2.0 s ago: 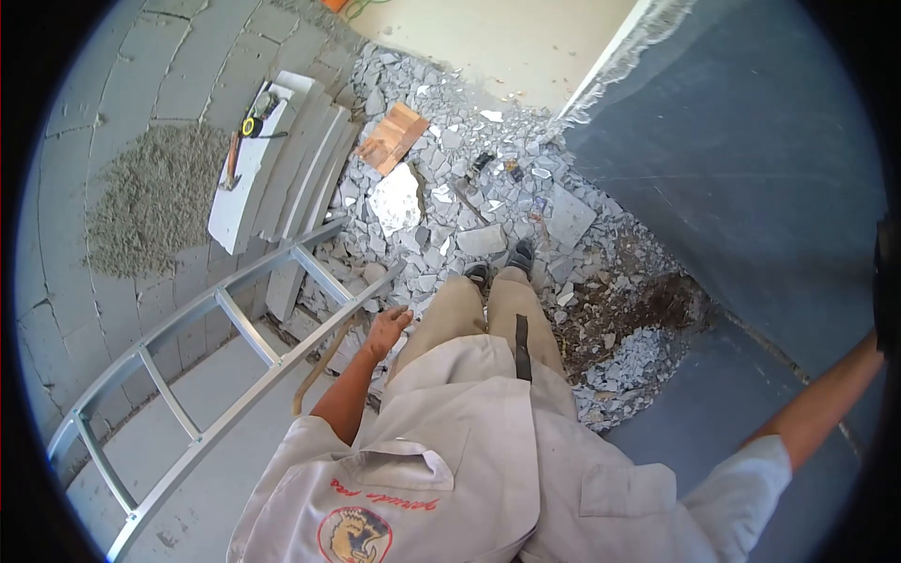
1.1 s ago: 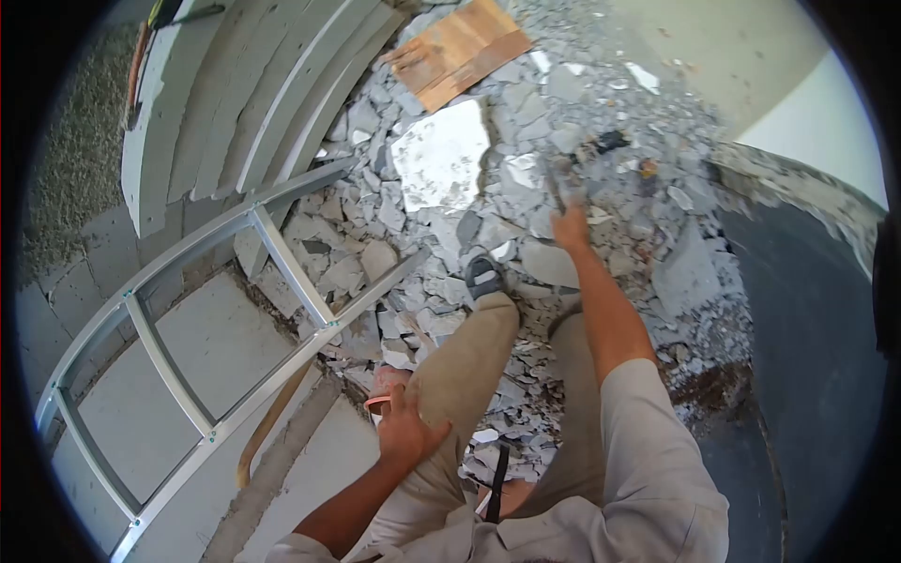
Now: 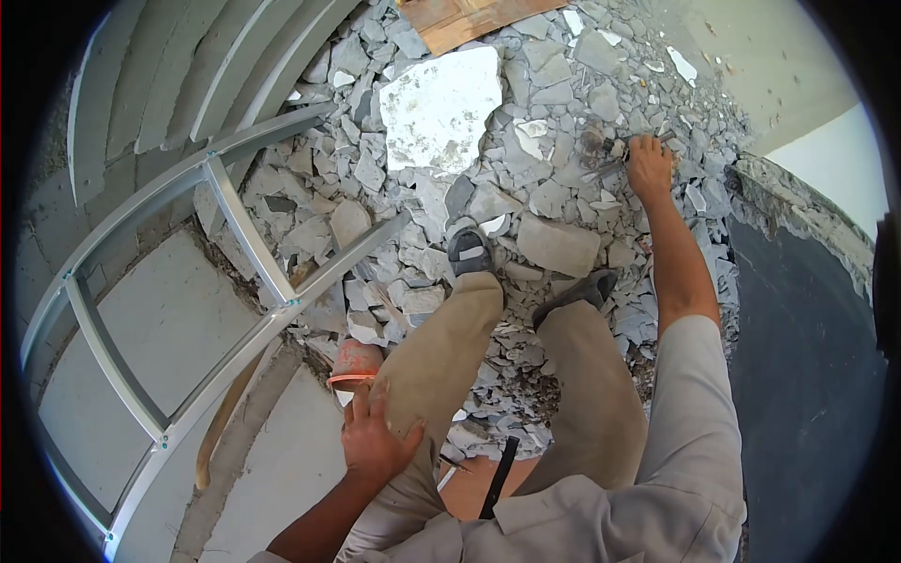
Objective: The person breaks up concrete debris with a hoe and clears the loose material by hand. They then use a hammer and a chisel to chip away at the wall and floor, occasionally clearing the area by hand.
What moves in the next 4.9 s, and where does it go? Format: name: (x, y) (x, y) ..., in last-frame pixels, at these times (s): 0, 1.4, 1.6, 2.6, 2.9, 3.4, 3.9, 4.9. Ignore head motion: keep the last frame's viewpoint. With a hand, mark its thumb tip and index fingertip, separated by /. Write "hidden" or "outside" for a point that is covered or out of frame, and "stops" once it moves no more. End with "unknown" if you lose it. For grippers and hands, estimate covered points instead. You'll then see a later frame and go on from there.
metal chisel-like digging tool: (614, 165) (652, 458) (622, 537) (554, 550) (545, 537) (466, 513) hidden hidden
left hand: (418, 427)/(381, 383) (429, 454)/(416, 414) (377, 464)/(360, 415) unknown
right hand: (635, 152)/(634, 145) (635, 468)/(648, 458) (600, 540)/(606, 539) (540, 544)/(536, 541) (516, 538)/(516, 531) (445, 508)/(442, 499) (438, 545)/(429, 532) (460, 553)/(448, 540)

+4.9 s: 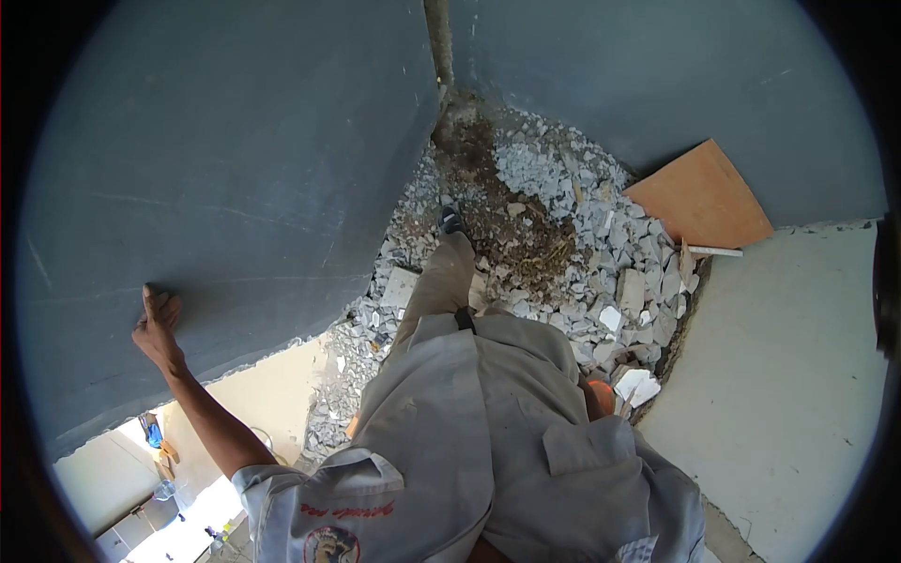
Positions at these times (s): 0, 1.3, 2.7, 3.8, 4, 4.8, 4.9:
metal chisel-like digging tool: hidden (536, 233) (524, 153) (510, 130) (505, 128) (540, 133) (545, 138)
small black hand tool: hidden (541, 221) (529, 148) (510, 123) (506, 123) (539, 128) (544, 134)
left hand: (148, 287)/(162, 294) (322, 185)/(316, 182) (383, 178)/(382, 187) (391, 167)/(390, 177) (399, 165)/(396, 173) (426, 118)/(424, 117) (427, 129)/(426, 127)
right hand: (571, 384)/(576, 386) (538, 244)/(546, 250) (526, 160)/(532, 166) (509, 137)/(507, 138) (502, 134)/(509, 140) (538, 139)/(541, 140) (541, 141)/(544, 143)

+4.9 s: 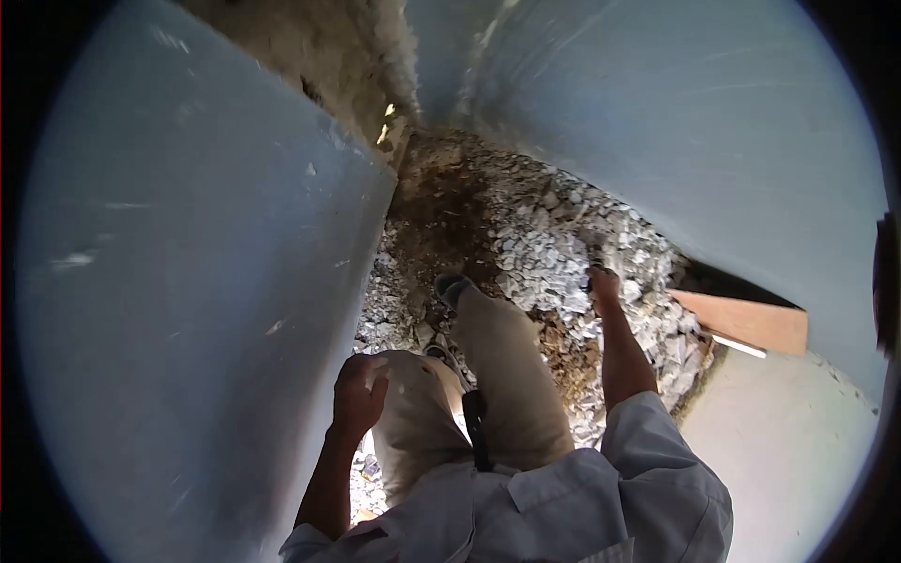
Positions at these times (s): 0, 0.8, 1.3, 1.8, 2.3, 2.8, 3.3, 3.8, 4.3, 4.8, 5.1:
metal chisel-like digging tool: (594, 263) (516, 213) (461, 182) (454, 176) (451, 172) (440, 190) (452, 155) (458, 196) (459, 178) (446, 151) (454, 225)
left hand: (386, 377)/(381, 364) (378, 319)/(375, 304) (384, 331)/(381, 317) stops
right hand: (587, 271)/(590, 273) (545, 310)/(540, 306) (476, 186)/(476, 183) (467, 189)/(472, 186) (468, 177)/(465, 173) (449, 199)/(452, 197) (464, 160)/(465, 159) (473, 196)/(466, 193) (470, 177)/(471, 173) (461, 163)/(462, 162) (469, 227)/(469, 224)

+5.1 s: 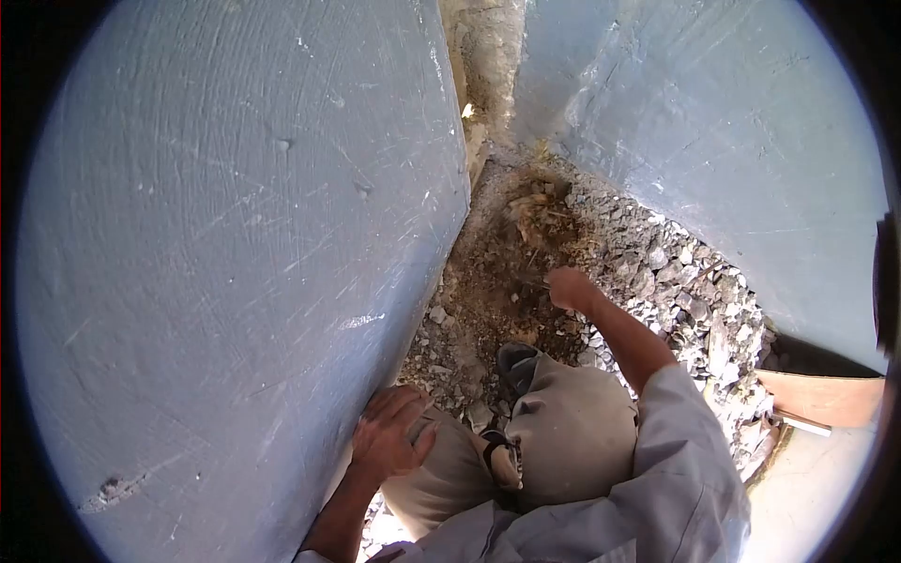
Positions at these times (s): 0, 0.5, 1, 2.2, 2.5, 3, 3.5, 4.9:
metal chisel-like digging tool: (536, 281) (538, 239) (565, 220) (564, 242) (553, 208) (570, 228) (543, 267) (499, 247)
right hand: (557, 285)/(555, 282) (556, 257)/(556, 255) (579, 230)/(578, 229) (587, 255)/(576, 250) (562, 207)/(562, 207) (588, 236)/(585, 234) (561, 271)/(556, 266) (526, 263)/(521, 251)

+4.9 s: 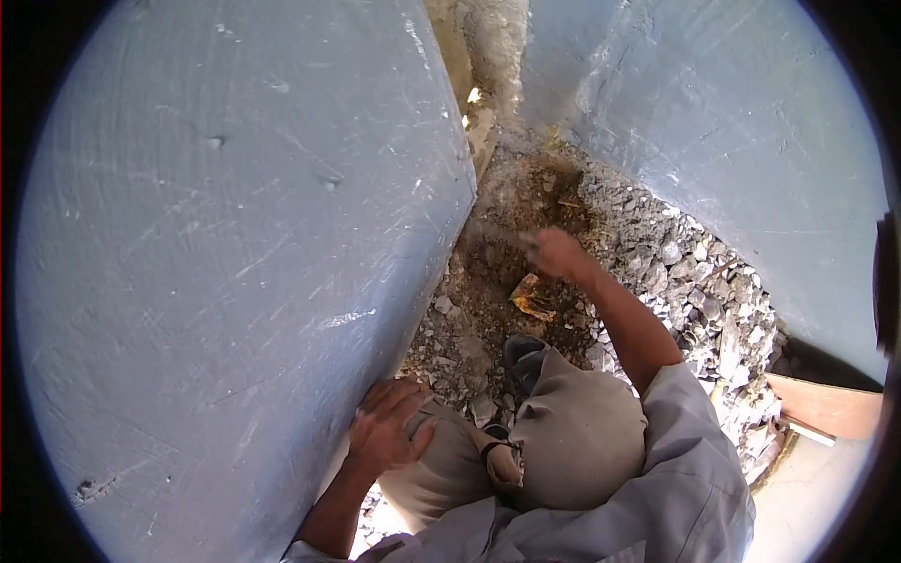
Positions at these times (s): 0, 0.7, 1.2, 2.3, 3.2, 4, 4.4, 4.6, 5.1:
metal chisel-like digging tool: (507, 236) (548, 220) (537, 230) (546, 222) (541, 253) (547, 260) (546, 189) (549, 218) (569, 205)
right hand: (534, 253)/(530, 241) (547, 245)/(549, 240) (545, 245)/(553, 240) (556, 238)/(562, 246) (564, 247)/(561, 245) (570, 250)/(565, 245) (546, 221)/(551, 221) (545, 231)/(548, 238) (583, 220)/(586, 221)

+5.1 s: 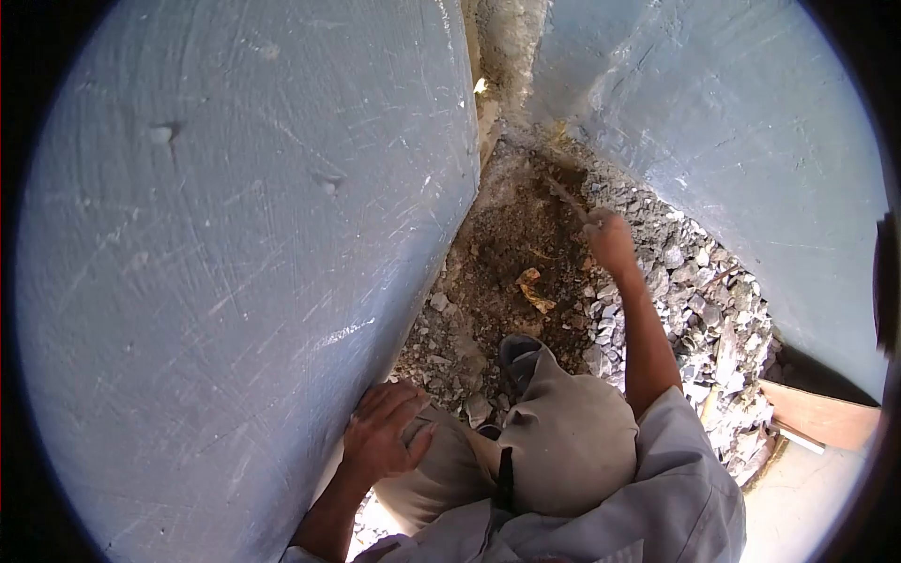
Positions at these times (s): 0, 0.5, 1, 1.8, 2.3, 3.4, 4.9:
metal chisel-like digging tool: (574, 204) (557, 237) (559, 184) (553, 257) (569, 202) (529, 212) (545, 234)
right hand: (588, 220)/(591, 222) (569, 226)/(572, 227) (565, 197)/(571, 198) (578, 239)/(571, 237) (570, 217)/(570, 214) (546, 234)/(547, 222) (559, 267)/(564, 257)

